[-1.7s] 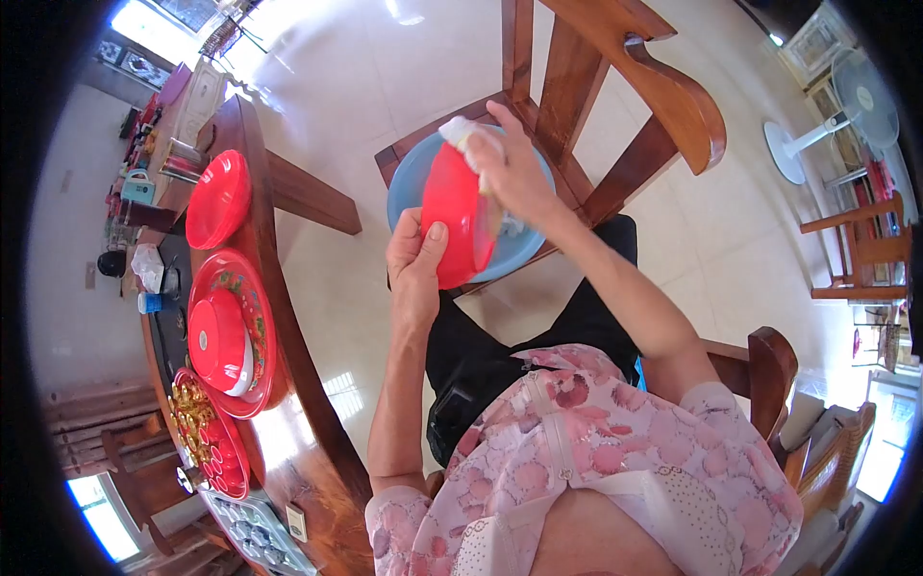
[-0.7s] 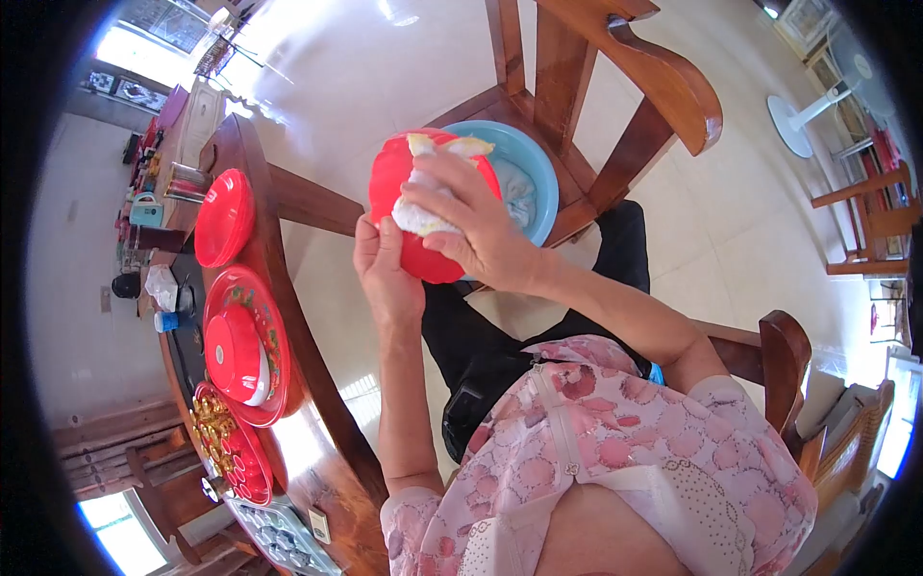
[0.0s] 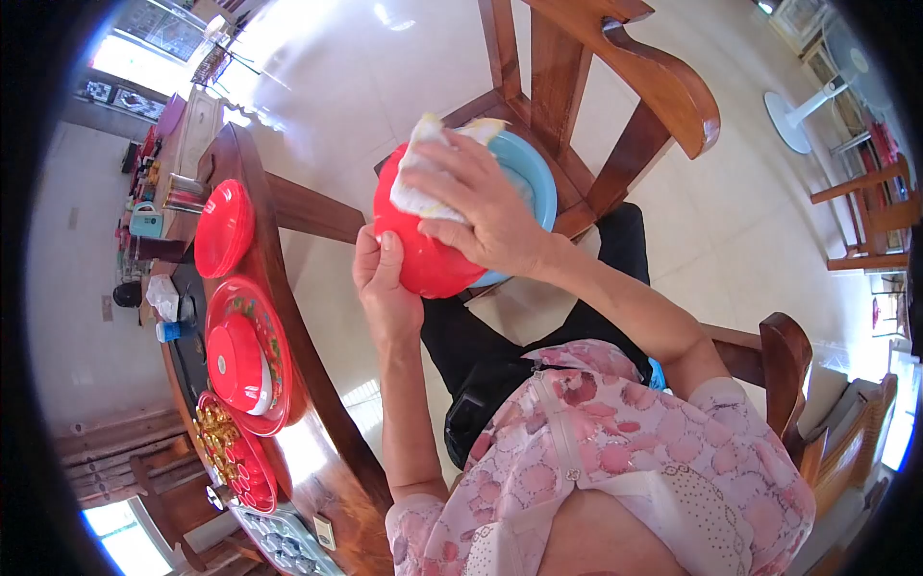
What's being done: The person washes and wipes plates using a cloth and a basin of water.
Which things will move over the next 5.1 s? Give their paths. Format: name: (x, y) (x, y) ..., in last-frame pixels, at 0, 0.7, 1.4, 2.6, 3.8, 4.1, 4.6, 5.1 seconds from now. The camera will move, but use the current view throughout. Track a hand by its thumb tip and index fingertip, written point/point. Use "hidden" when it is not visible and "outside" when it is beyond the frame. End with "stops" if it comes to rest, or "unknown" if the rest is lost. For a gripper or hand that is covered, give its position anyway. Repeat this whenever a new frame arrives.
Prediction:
red plastic plate: (433, 220) (406, 200) (411, 199) (464, 210) (442, 211) (431, 193) (445, 215) (440, 216)
white and yellow cloth: (433, 168) (479, 179) (473, 151) (532, 164) (473, 163) (431, 204) (455, 159) (467, 150)
left hand: (382, 231)/(395, 219) (329, 228)/(348, 202) (357, 223)/(370, 208) (493, 287)/(468, 235) (477, 267)/(452, 228) (468, 255)/(449, 215) (481, 273)/(459, 231) (474, 277)/(441, 226)
right hand: (425, 223)/(413, 173) (472, 200)/(472, 157) (466, 164)/(465, 136) (524, 124)/(493, 138) (496, 140)/(478, 125) (426, 280)/(409, 231) (442, 150)/(435, 144) (460, 143)/(449, 138)

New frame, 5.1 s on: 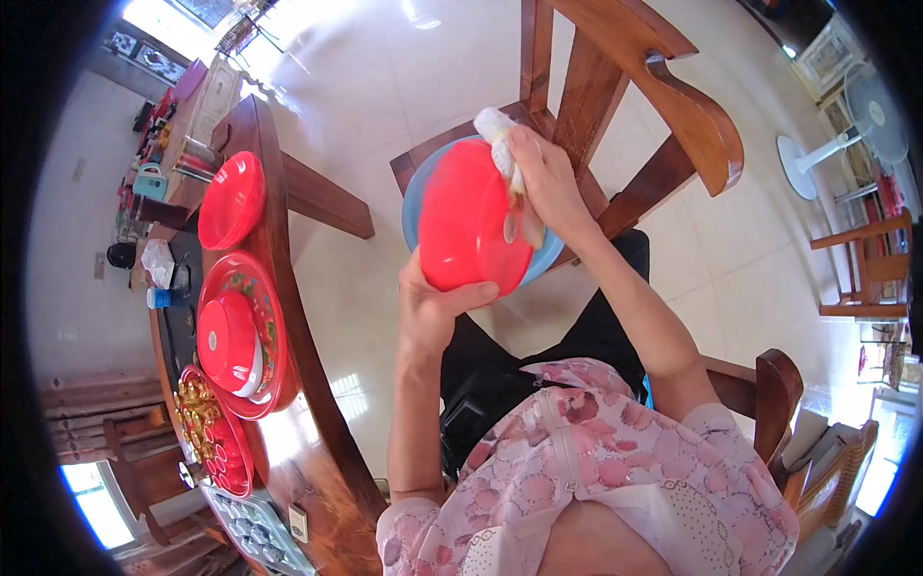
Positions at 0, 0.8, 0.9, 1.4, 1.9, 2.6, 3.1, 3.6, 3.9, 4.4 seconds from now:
red plastic plate: (475, 219) (468, 214) (474, 220) (488, 244) (481, 239) (446, 228) (477, 272) (452, 237) (466, 202) (495, 276)
white and yellow cloth: (506, 158) (551, 190) (557, 196) (563, 183) (470, 223) (459, 270) (441, 208) (495, 176) (502, 259) (502, 223)
left hand: (501, 285)/(473, 229) (485, 280)/(508, 247) (492, 285)/(517, 251) (439, 227)/(439, 204) (402, 209)/(430, 198) (368, 214)/(390, 200) (434, 234)/(442, 208) (406, 252)/(400, 200) (423, 235)/(405, 193) (467, 258)/(452, 208)
right hand: (502, 150)/(489, 143) (527, 178)/(523, 157) (533, 190)/(526, 170) (545, 196)/(530, 166) (478, 261)/(464, 200) (484, 299)/(447, 281) (468, 241)/(435, 206) (481, 187)/(482, 155) (493, 234)/(486, 228) (524, 223)/(498, 198)

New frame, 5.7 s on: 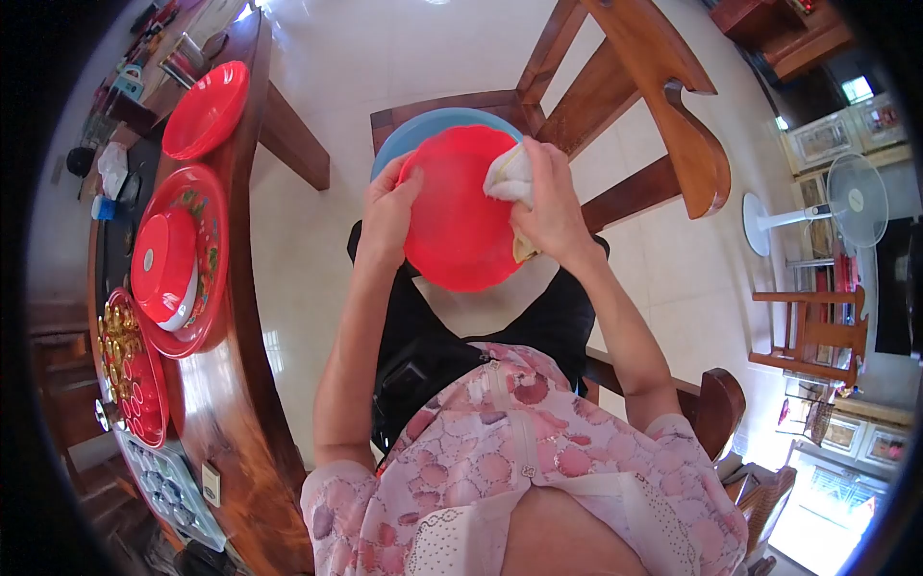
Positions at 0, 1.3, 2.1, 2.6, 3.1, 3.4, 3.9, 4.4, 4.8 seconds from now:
red plastic plate: (466, 207) (454, 186) (480, 203) (456, 186) (470, 197) (465, 188) (466, 199) (480, 214) (468, 207)
white and yellow cloth: (511, 184) (489, 183) (471, 162) (485, 202) (448, 248) (501, 182) (455, 245) (473, 176) (467, 231)
left hand: (417, 167)/(428, 154) (402, 143)/(413, 141) (411, 160)/(429, 158) (389, 152)/(408, 146) (399, 160)/(421, 155) (403, 155)/(414, 148) (399, 161)/(419, 156) (418, 172)/(428, 164) (413, 174)/(415, 164)
right hand: (517, 198)/(524, 143) (510, 209)/(492, 183) (487, 195)/(471, 156) (504, 227)/(491, 205) (469, 275)/(447, 264) (499, 212)/(492, 188) (476, 276)/(458, 267) (474, 211)/(465, 183) (480, 253)/(471, 245)

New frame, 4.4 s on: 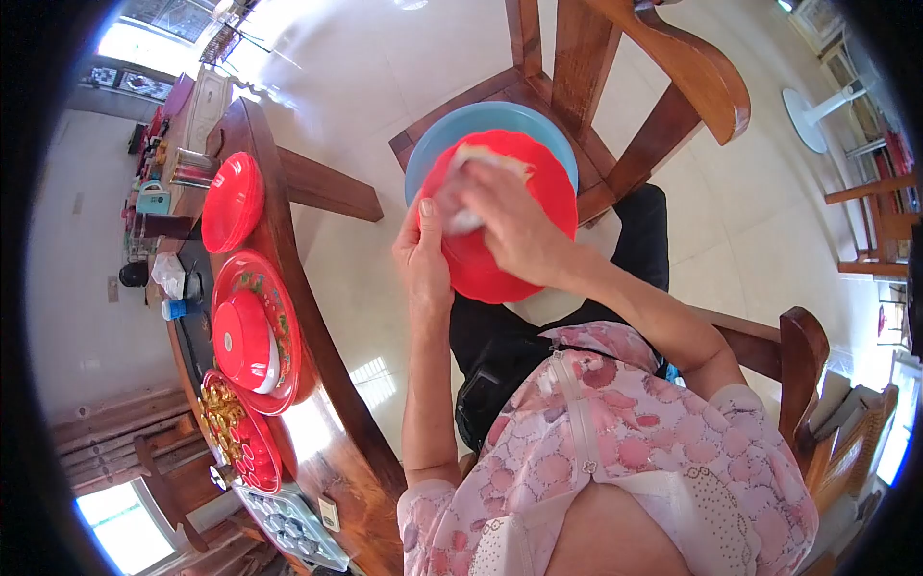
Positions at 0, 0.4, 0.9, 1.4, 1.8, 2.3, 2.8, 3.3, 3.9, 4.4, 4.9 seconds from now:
red plastic plate: (498, 216) (486, 212) (500, 246) (478, 222) (463, 187) (495, 237) (470, 190) (496, 244) (475, 192) (497, 249) (480, 213)
white and yellow cloth: (469, 187) (491, 236) (454, 208) (505, 179) (503, 219) (492, 185) (505, 224) (506, 192) (504, 233) (506, 196) (516, 211)
left hand: (421, 200)/(433, 186) (419, 202)/(424, 189) (459, 219)/(461, 194) (428, 238)/(422, 184) (424, 220)/(392, 181) (472, 223)/(468, 182) (427, 206)/(406, 175) (466, 224)/(466, 190) (433, 199)/(409, 175) (477, 222)/(473, 187) (442, 202)/(434, 176)
right hand: (484, 219)/(462, 198) (512, 253)/(498, 249) (481, 227)/(452, 204) (494, 175)/(495, 149) (508, 188)/(499, 183) (510, 175)/(485, 161) (513, 194)/(502, 190) (520, 184)/(499, 163) (511, 205)/(500, 203) (519, 190)/(499, 172) (515, 189)/(506, 181)

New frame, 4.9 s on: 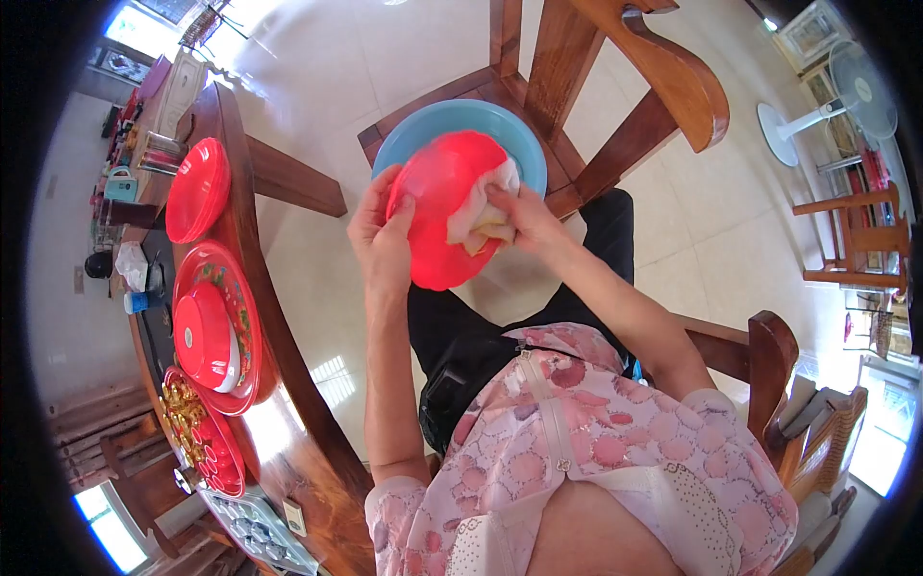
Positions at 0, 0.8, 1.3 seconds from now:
red plastic plate: (448, 209) (459, 236) (446, 214)
white and yellow cloth: (485, 209) (472, 179) (484, 201)
left hand: (411, 196)/(405, 169) (432, 206)/(431, 180) (403, 194)/(398, 174)
right hand: (485, 186)/(476, 178) (485, 178)/(464, 156) (483, 180)/(478, 172)

